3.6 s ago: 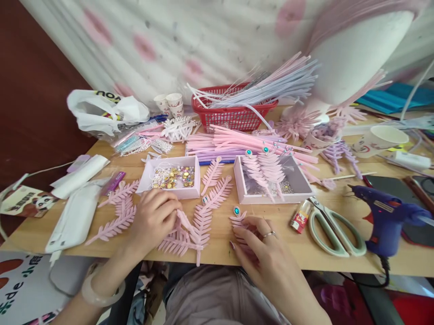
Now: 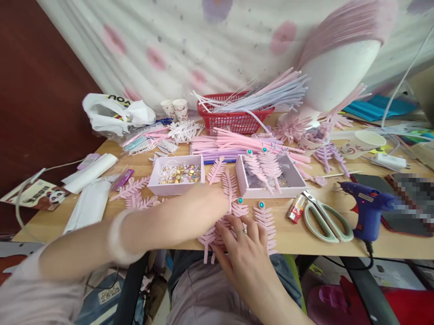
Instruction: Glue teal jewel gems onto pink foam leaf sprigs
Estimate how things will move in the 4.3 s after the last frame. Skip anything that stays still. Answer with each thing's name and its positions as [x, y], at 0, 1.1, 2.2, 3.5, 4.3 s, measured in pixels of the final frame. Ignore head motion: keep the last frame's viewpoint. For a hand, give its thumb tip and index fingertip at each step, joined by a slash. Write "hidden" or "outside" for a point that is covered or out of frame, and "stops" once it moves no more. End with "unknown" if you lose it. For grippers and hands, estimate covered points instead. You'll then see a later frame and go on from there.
pink leaf sprig with teal gem: hidden hidden [169, 227] [171, 228] [166, 203]
right hand: [218, 239]/[217, 226] [229, 180]/[228, 186] [188, 233]/[186, 228] [269, 198]/[272, 195] [276, 176]/[278, 181]

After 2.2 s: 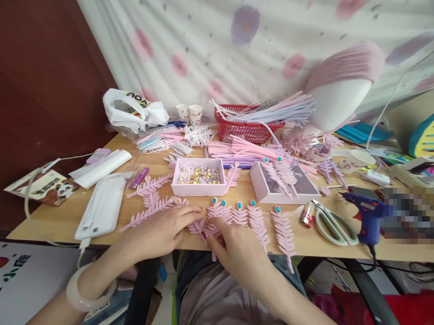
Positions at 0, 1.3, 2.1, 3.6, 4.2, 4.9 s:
pink leaf sprig with teal gem: [239, 219] [239, 219] [239, 219] [235, 207] [239, 213] [239, 213]
pink leaf sprig with teal gem: [224, 218] [224, 218] [224, 218] [217, 209] [225, 208] [221, 212]
pink leaf sprig with teal gem: [214, 216] [216, 216] [219, 213] [197, 203] [207, 201] [206, 208]
pink leaf sprig with teal gem: [196, 226] [195, 229] [190, 202] [182, 203] [194, 201] [192, 202]
left hand: [176, 227]/[204, 217] [186, 220]/[190, 229] [201, 225]/[215, 215] [207, 228]/[211, 206] [224, 232]/[229, 209] [268, 234]/[262, 208]
right hand: [211, 233]/[207, 229] [290, 203]/[293, 199] [291, 183]/[292, 188] [240, 228]/[238, 209] [254, 224]/[251, 202] [280, 234]/[273, 211]

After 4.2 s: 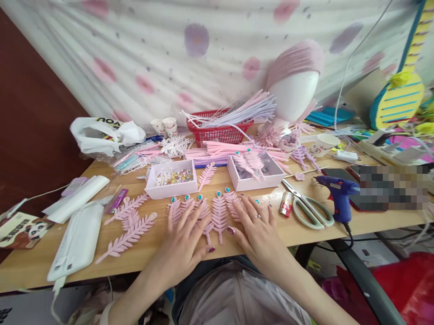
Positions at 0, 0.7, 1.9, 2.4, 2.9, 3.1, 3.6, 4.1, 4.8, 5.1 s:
blue hot glue gun: [340, 193] [340, 193] [338, 189] [277, 187] [203, 186] [169, 185] [170, 189] [170, 188] [181, 185] [187, 187]
left hand: [206, 238]/[210, 215] [248, 232]/[241, 207] [279, 241]/[272, 219] [181, 230]/[190, 217] [175, 233]/[178, 219] [178, 235]/[178, 220] [181, 235]/[180, 222] [182, 235]/[180, 222] [193, 243]/[190, 222] [198, 246]/[191, 223]
right hand: [235, 225]/[230, 203] [260, 229]/[253, 208] [322, 189]/[329, 199] unknown

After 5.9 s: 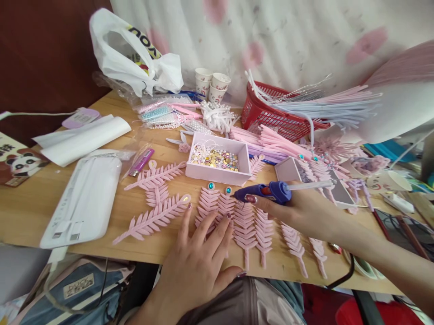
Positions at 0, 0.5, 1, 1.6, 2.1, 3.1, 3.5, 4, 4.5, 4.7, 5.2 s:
blue hot glue gun: [269, 193] [289, 203] [288, 203] [301, 203] [316, 210] [316, 212] [314, 211] [317, 211] [314, 210] [314, 212] [319, 215]
left hand: [244, 263]/[231, 227] [258, 284]/[250, 243] [257, 282]/[246, 241] [255, 276]/[245, 238] [277, 295]/[265, 249] [276, 293]/[264, 250] unknown
right hand: [249, 196]/[249, 203] [267, 203]/[265, 215] [267, 201]/[266, 215] [280, 204]/[275, 212] [297, 209]/[285, 213] [297, 211]/[294, 226] [296, 211]/[289, 219] [299, 211]/[284, 211] [297, 210]/[284, 211] [297, 213]/[286, 213] [302, 216]/[285, 212]

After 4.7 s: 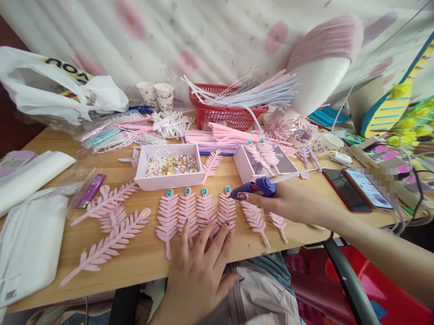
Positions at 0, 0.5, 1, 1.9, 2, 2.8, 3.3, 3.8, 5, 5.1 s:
blue hot glue gun: [258, 189] [262, 190] [285, 201] [304, 199] [298, 199] [292, 193] [291, 194] [293, 192] [314, 192] [312, 192]
left hand: [242, 269]/[232, 235] [244, 267]/[232, 233] [268, 276]/[256, 237] [274, 265]/[261, 234] [274, 264]/[262, 232] [272, 261]/[261, 232] [270, 260]/[261, 231] [269, 260]/[261, 231] [308, 259]/[287, 229] [308, 259]/[287, 229]
right hand: [241, 194]/[243, 196] [246, 196]/[240, 196] [270, 208]/[257, 207] [284, 205]/[292, 218] [282, 204]/[289, 217] [274, 196]/[287, 212] [273, 198]/[281, 210] [277, 196]/[292, 212] [298, 193]/[297, 203] [297, 192]/[297, 203]

